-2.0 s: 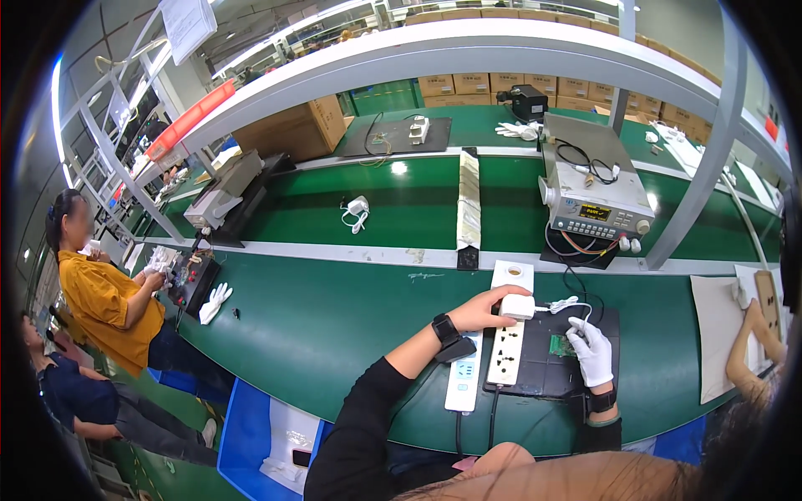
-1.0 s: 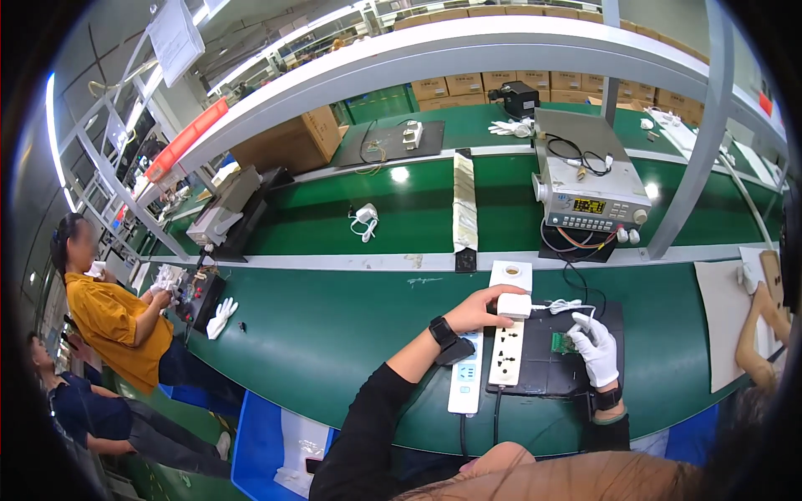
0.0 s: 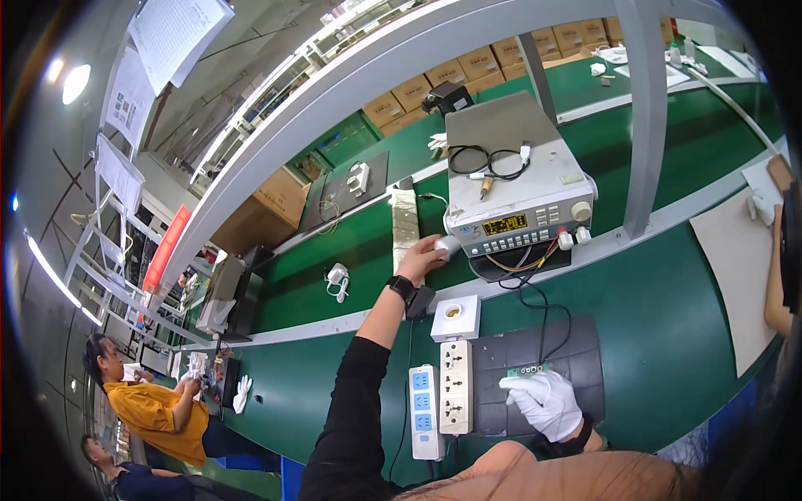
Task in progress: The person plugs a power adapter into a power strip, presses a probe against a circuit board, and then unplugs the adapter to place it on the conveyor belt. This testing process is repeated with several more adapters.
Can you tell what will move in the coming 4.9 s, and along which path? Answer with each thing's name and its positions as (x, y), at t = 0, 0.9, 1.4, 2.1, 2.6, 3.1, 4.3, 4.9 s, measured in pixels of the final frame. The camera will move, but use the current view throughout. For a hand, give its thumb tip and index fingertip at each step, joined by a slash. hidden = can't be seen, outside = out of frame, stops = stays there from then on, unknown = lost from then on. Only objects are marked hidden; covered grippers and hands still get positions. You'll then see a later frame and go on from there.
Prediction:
white power adapter with cable: (447, 245) (451, 226) hidden hidden hidden hidden hidden hidden
white power adapter with cable: (337, 273) (353, 278) (327, 280) (442, 358) (453, 347) stops
left hand: (438, 244)/(437, 233) (360, 285)/(348, 271) (336, 294)/(326, 272) (432, 399)/(430, 382) (454, 350)/(461, 343) (460, 355)/(472, 355) (450, 353)/(466, 356) (450, 352)/(465, 356)
right hand: (519, 388)/(511, 382) (519, 391)/(513, 385) (526, 379)/(519, 368) (517, 393)/(516, 379) (552, 363)/(539, 349) (545, 356)/(540, 350) (530, 370)/(527, 365) (530, 370)/(528, 363)

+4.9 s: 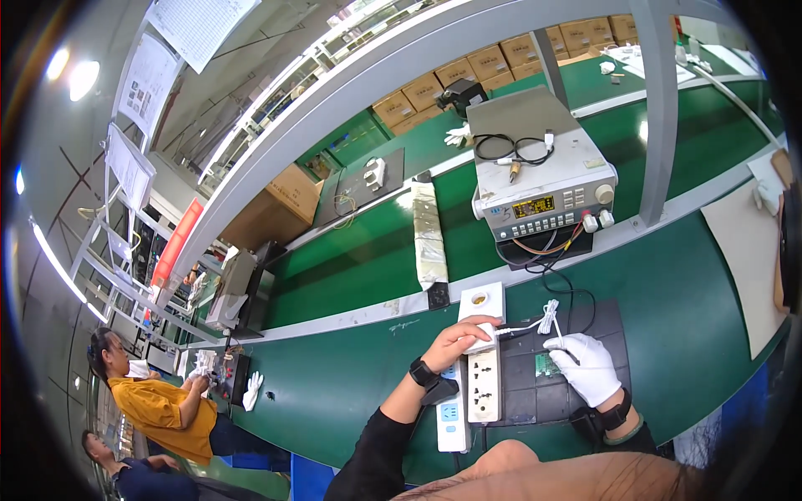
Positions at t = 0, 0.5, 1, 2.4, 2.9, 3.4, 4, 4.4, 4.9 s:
white power adapter with cable: (480, 337) (480, 334) (488, 329) (493, 326) (493, 327) (502, 324) (435, 285) (447, 248) (465, 263)
left hand: (474, 338)/(488, 342) (474, 336)/(488, 338) (480, 333)/(493, 335) (482, 331)/(496, 333) (484, 331)/(498, 333) (495, 345)/(506, 323) (411, 302)/(423, 276) (434, 293)/(419, 256) (451, 300)/(454, 282)
right hand: (554, 354)/(551, 347) (555, 354)/(551, 341) (558, 356)/(554, 335) (561, 353)/(560, 332) (563, 354)/(560, 332) (577, 344)/(576, 322) (574, 357)/(572, 332) (580, 349)/(601, 293) (572, 352)/(570, 323)

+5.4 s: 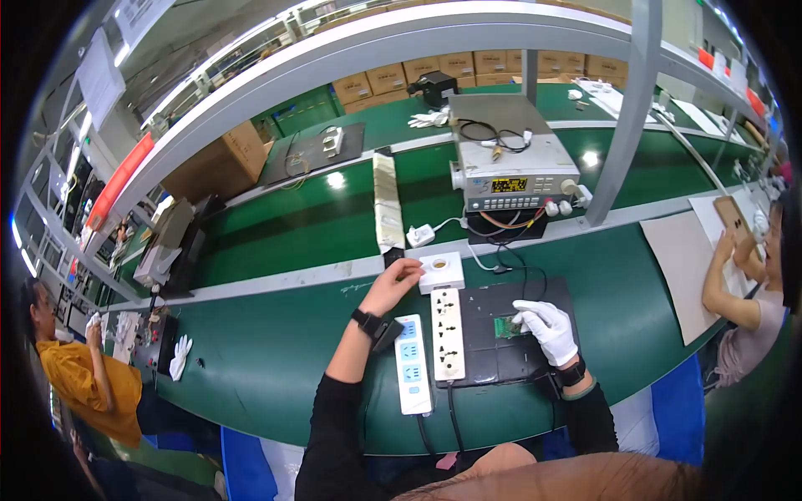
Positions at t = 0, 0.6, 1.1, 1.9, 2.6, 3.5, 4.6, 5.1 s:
left hand: (417, 274)/(424, 265) (484, 283)/(477, 275) (422, 240)/(420, 225) (429, 316)/(431, 277) (434, 312)/(439, 281) (427, 304)/(432, 296) stops
right hand: (523, 315)/(516, 304) (520, 317)/(512, 307) (518, 314)/(511, 304) (533, 304)/(525, 295) (475, 332)/(463, 329) (468, 344)/(458, 338) (465, 346)/(454, 340) (464, 348)/(454, 343)

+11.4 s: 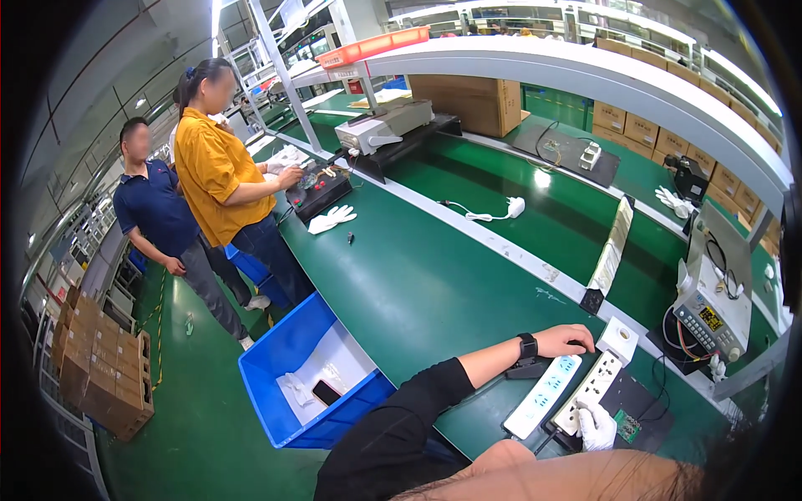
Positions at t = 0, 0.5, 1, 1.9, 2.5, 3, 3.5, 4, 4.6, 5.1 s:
white power adapter with cable: (516, 207) (516, 207) (516, 207) (516, 207) (516, 207) (516, 207) (516, 207) (558, 230) (600, 257) (697, 414)
right hand: (584, 411)/(580, 403) (583, 412)/(579, 402) (583, 411)/(579, 403) (585, 411)/(580, 401) (584, 410)/(579, 401) (584, 413)/(580, 403) (570, 409)/(567, 396) (568, 387)/(569, 379) (568, 393)/(573, 379) (544, 438)/(591, 390)

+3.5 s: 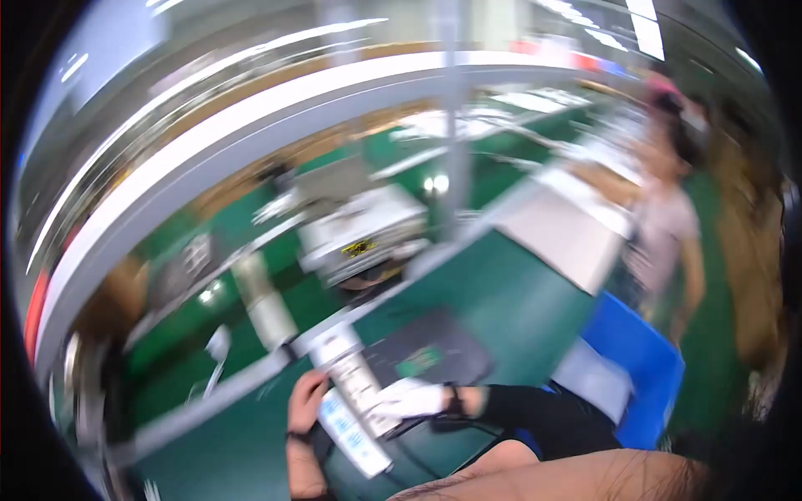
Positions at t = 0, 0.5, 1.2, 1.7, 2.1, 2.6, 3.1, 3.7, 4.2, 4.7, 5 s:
white power adapter with cable: (219, 342) (209, 349) (196, 358) (293, 415) (314, 370) (328, 351) (331, 348) (330, 344) (344, 338) (347, 349) (346, 349)
left hand: (327, 382)/(329, 376) (227, 328)/(221, 314) (200, 369)/(192, 353) (308, 440)/(297, 390) (327, 376)/(311, 343) (337, 354)/(323, 339) (349, 351)/(330, 334) (354, 349)/(348, 333) (363, 355)/(345, 326) (369, 365)/(359, 338) (368, 368)/(358, 339)
right hand: (384, 412)/(372, 408) (364, 403)/(358, 398) (365, 411)/(354, 401) (396, 453)/(361, 401) (402, 409)/(381, 410) (444, 304)/(433, 305) (431, 307)/(413, 311) (399, 309)/(381, 313) (406, 307)/(389, 310) (396, 319)/(382, 320) (393, 321)/(382, 320)

